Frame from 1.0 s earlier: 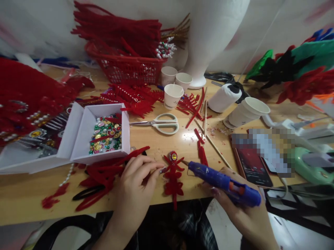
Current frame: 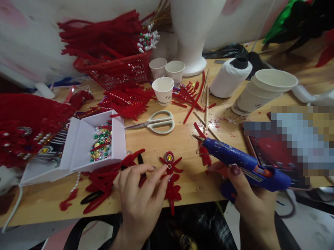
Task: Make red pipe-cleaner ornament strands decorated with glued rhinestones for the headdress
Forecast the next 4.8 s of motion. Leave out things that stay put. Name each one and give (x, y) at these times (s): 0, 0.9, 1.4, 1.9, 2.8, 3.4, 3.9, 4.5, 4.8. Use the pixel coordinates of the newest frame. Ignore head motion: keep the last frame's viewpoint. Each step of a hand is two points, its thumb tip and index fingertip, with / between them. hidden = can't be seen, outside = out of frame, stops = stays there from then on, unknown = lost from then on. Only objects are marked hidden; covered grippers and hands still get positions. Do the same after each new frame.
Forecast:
blue hot glue gun: (243, 164) (252, 163) (252, 141) (246, 140) stops
left hand: (161, 174)/(165, 167) (178, 193)/(172, 168) (176, 192)/(167, 165) (175, 189)/(171, 169) (161, 188)/(166, 181) (168, 188)/(169, 178) (169, 187)/(169, 177) (166, 189)/(167, 174) (169, 190)/(169, 169)
right hand: (225, 162)/(217, 167) (233, 161)/(227, 164) (233, 139)/(238, 141) (239, 178)/(265, 166) (181, 176)/(169, 166) (182, 177)/(168, 167) (183, 177)/(168, 166) (181, 173)/(167, 157) (180, 173)/(167, 158)

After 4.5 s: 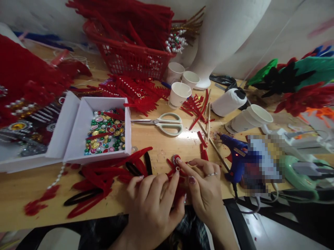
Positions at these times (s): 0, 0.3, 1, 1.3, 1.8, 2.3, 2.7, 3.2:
red pipe-cleaner ornament with yellow gem: (181, 179) (180, 179) (180, 180) (180, 180) (177, 180) (179, 180) (181, 181) (180, 186)
left hand: (180, 190)/(180, 175) (183, 191)/(179, 171) (183, 188)/(179, 171) (181, 190)/(179, 172) (173, 187)/(172, 170) (184, 197)/(182, 190) (182, 196)/(181, 189) (150, 212)/(141, 239)
right hand: (192, 175)/(179, 159) (192, 176)/(179, 160) (193, 175)/(179, 160) (201, 179)/(187, 162) (193, 178)/(181, 162) (196, 173)/(187, 165) (200, 173)/(194, 168) (225, 186)/(214, 202)

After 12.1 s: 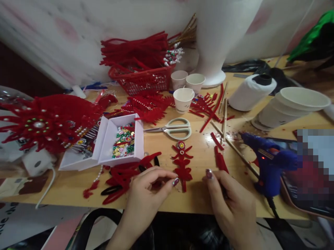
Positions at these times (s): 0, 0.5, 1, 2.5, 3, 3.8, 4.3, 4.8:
blue hot glue gun: (270, 160) (270, 160) (270, 160) (270, 160) (270, 160) (270, 160) (261, 155) (238, 151)
small blue rhinestone with silver rim: (177, 179) (184, 173) hidden hidden hidden (182, 177) (184, 176) (179, 169)
left hand: (172, 180)/(177, 179) (179, 173)/(185, 173) (179, 188)/(183, 174) (181, 174)/(186, 172) (182, 176)/(187, 173) (176, 176)/(181, 173) (178, 175)/(182, 176) (173, 167)/(178, 169)
right hand: (209, 176)/(206, 186) (204, 178)/(203, 185) (211, 178)/(200, 183) (204, 182)/(199, 181) unknown

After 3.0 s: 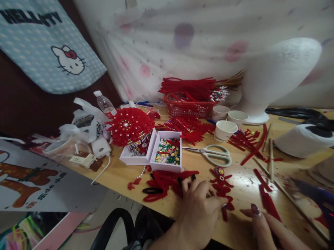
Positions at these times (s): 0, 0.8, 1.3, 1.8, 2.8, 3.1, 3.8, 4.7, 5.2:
blue hot glue gun: (319, 200) (319, 200) (330, 205) (301, 193) (302, 191) (301, 189) (301, 191) (304, 199) (327, 238)
small blue rhinestone with silver rim: hidden (226, 204) (226, 205) (222, 194) (224, 188) (226, 191) (226, 191) (229, 206) hidden
left hand: (225, 204)/(231, 202) (218, 200)/(225, 199) (219, 202)/(224, 204) (214, 191)/(221, 194) (218, 184)/(227, 187) (219, 187)/(227, 190) (219, 189)/(228, 186) (225, 202)/(230, 203) (215, 214)/(222, 216)

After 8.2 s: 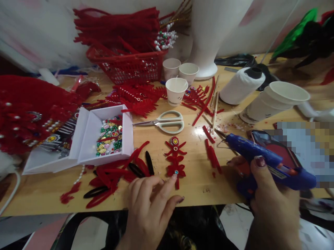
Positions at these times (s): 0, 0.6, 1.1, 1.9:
blue hot glue gun: (266, 161) (260, 155) (258, 155) (256, 155)
left hand: (173, 189)/(175, 175) (180, 198)/(178, 176) (175, 192)/(175, 174) (179, 184)/(179, 176)
right hand: (247, 154)/(238, 161) (238, 153)/(239, 155) (237, 153)/(237, 158) (236, 154)/(237, 155)

